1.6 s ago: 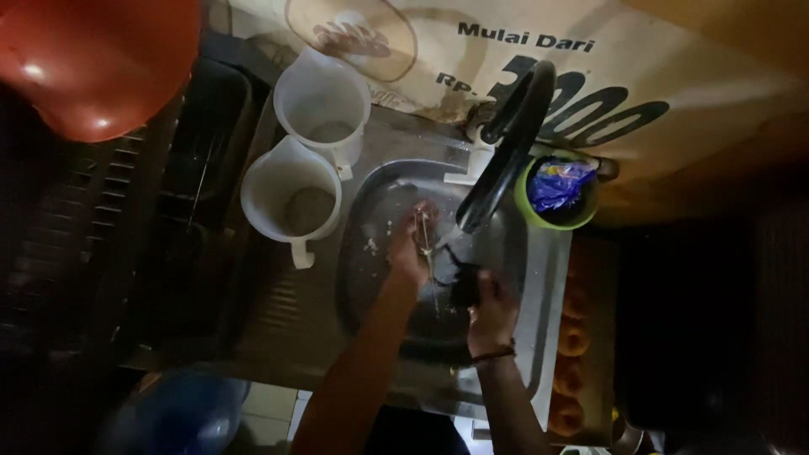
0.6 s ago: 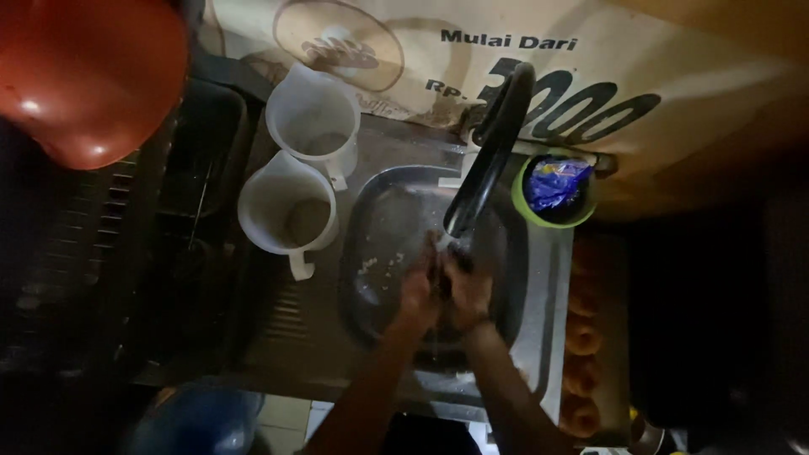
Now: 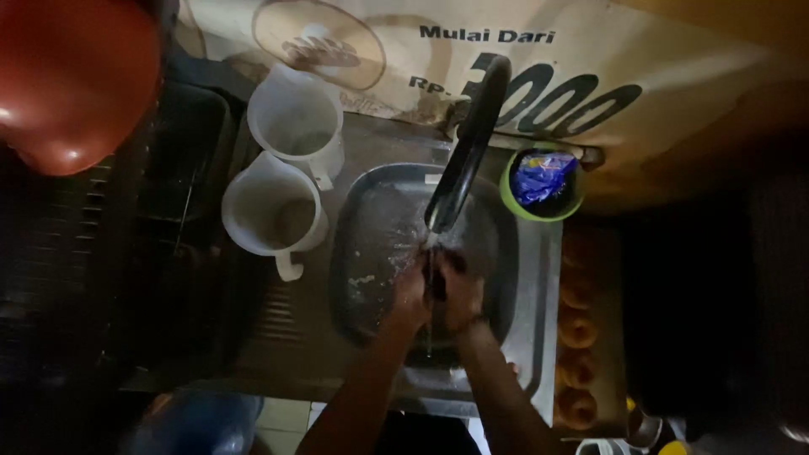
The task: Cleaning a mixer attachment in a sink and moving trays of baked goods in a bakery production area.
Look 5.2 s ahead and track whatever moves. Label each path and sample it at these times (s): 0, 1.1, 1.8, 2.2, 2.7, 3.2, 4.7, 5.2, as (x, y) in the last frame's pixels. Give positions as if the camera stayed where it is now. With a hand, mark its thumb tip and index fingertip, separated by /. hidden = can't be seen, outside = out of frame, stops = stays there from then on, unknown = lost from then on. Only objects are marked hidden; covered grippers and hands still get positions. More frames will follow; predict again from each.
metal wire mixer beater: (429, 276) (417, 262) (418, 257) (409, 241) (412, 243) (411, 242) (396, 232) (396, 246)
dark scouring pad: (444, 270) (437, 252) (435, 261) (442, 263) (415, 275) (416, 268) (418, 326) (439, 295)
left hand: (435, 265)/(433, 246) (421, 250)/(418, 228) (422, 244)/(420, 225) (396, 210)/(415, 208) (412, 227)/(439, 232) (407, 225)/(437, 220) (393, 205)/(403, 204) (386, 216)/(400, 217)
right hand: (431, 280)/(439, 253) (435, 251)/(438, 241) (431, 248)/(447, 252) (445, 259)/(450, 253) (417, 268)/(426, 247) (409, 277)/(411, 259) (421, 321)/(412, 324) (450, 290)/(437, 285)

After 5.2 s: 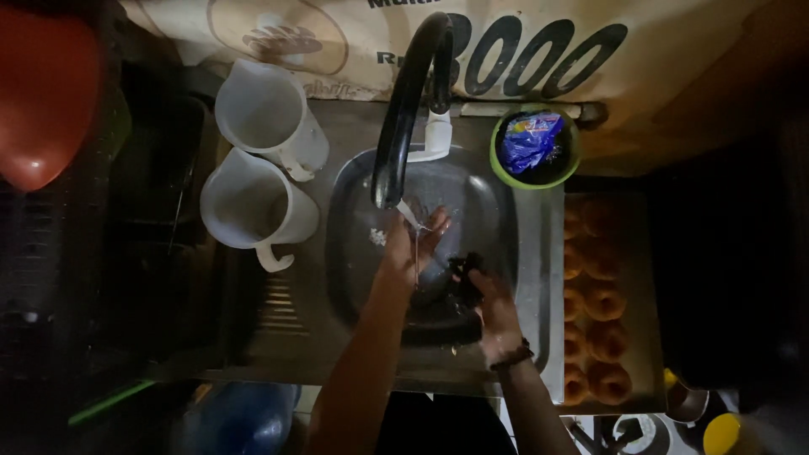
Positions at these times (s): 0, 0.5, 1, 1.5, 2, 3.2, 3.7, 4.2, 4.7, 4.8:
metal wire mixer beater: (417, 234) (414, 229) (412, 227) (406, 237) (410, 251) (417, 239) (425, 241) (434, 243) (393, 228) (403, 225)
dark scouring pad: (465, 279) (458, 279) (457, 279) (457, 284) (459, 283) (421, 279) (472, 301) (443, 242) (415, 185) (427, 190)
left hand: (403, 205)/(419, 204) (413, 207)/(430, 202) (407, 201)/(431, 191) (403, 203)/(430, 188) (407, 228)/(433, 224) (432, 192)/(429, 191) (447, 187)/(445, 183) (449, 193)/(421, 173) (378, 229)/(358, 189) (384, 234)/(366, 195)
right hand: (475, 273)/(462, 269) (475, 271)/(466, 264) (478, 277)/(468, 269) (476, 280)/(466, 271) (482, 278)/(475, 268) (423, 290)/(426, 270) (469, 317)/(480, 295) (433, 232)/(426, 225) (403, 177)/(411, 179) (426, 169)/(432, 172)

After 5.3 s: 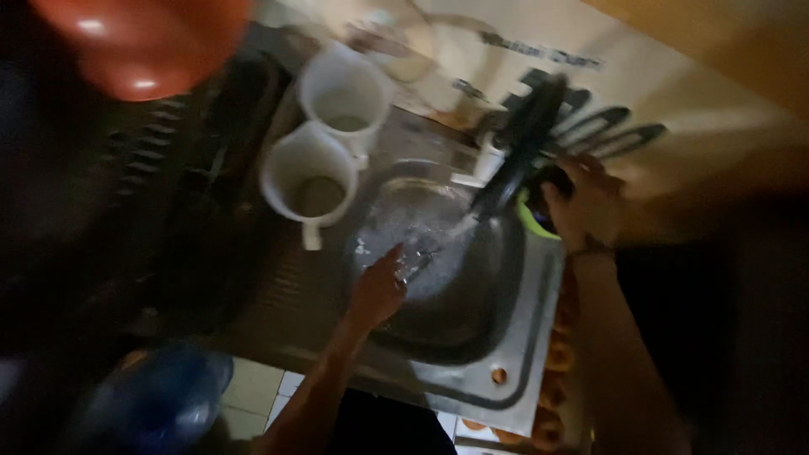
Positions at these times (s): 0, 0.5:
left hand: (398, 280)/(398, 241) (374, 296)/(367, 270)
right hand: (545, 184)/(557, 156) (548, 160)/(557, 144)

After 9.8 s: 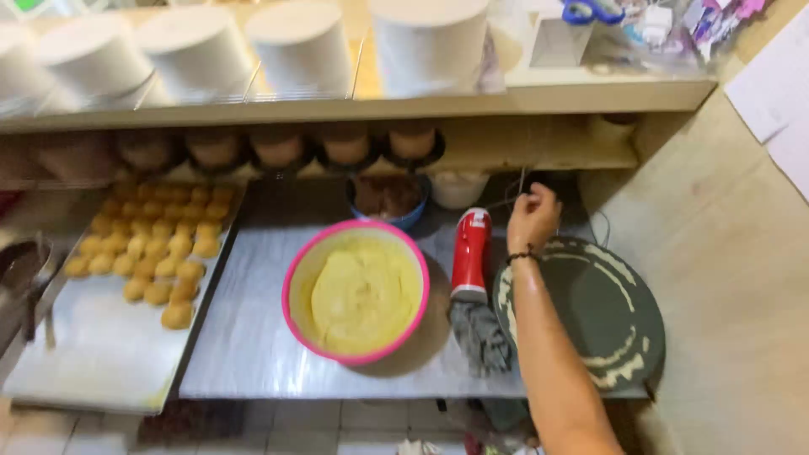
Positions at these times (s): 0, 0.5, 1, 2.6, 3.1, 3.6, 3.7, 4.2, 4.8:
red electric hand mixer: (470, 254) (470, 254) (470, 254) (402, 364) outside outside outside outside outside
small clear plastic bag: hidden hidden (438, 329) hidden outside outside outside outside outside
right hand: (520, 194)/(530, 185) (506, 122)/(514, 126) (551, 242)/(550, 245) unknown

